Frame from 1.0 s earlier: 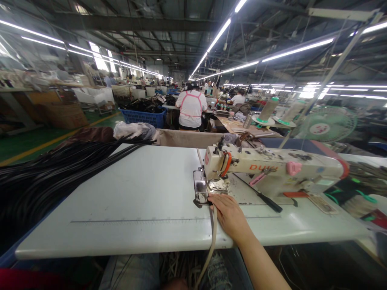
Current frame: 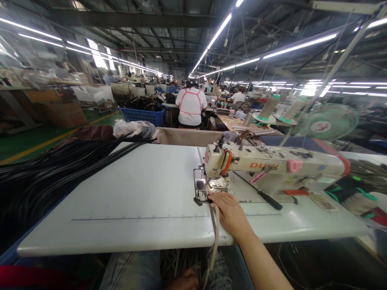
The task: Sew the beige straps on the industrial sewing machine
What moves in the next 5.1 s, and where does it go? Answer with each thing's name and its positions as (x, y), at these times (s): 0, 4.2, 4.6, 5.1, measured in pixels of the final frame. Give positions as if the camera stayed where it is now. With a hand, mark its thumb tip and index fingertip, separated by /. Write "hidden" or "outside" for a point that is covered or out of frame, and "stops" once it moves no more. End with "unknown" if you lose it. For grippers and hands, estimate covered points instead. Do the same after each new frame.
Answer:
beige strap: (217, 227) (219, 216) (219, 217) (219, 220)
left hand: outside (197, 281)/(189, 276) (199, 282)/(191, 279) outside

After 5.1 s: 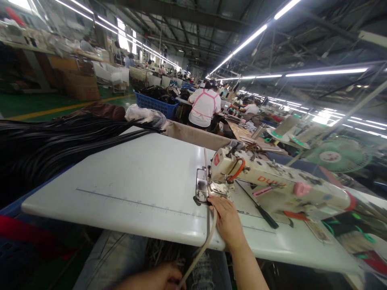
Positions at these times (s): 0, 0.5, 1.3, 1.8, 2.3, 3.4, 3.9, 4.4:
left hand: outside (209, 270)/(218, 282) (209, 207)/(214, 200) (205, 206)/(211, 202) stops
right hand: (212, 206)/(207, 199) (212, 206)/(207, 199) (214, 207)/(208, 199) (243, 212)/(237, 203) (266, 220)/(259, 209) (221, 264)/(220, 274) (217, 279)/(212, 271) outside

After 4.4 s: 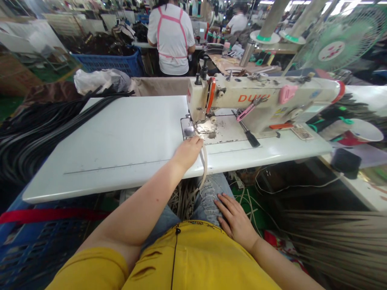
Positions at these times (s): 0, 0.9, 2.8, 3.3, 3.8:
beige strap: (205, 160) (205, 158) (208, 161) (209, 154) (210, 152)

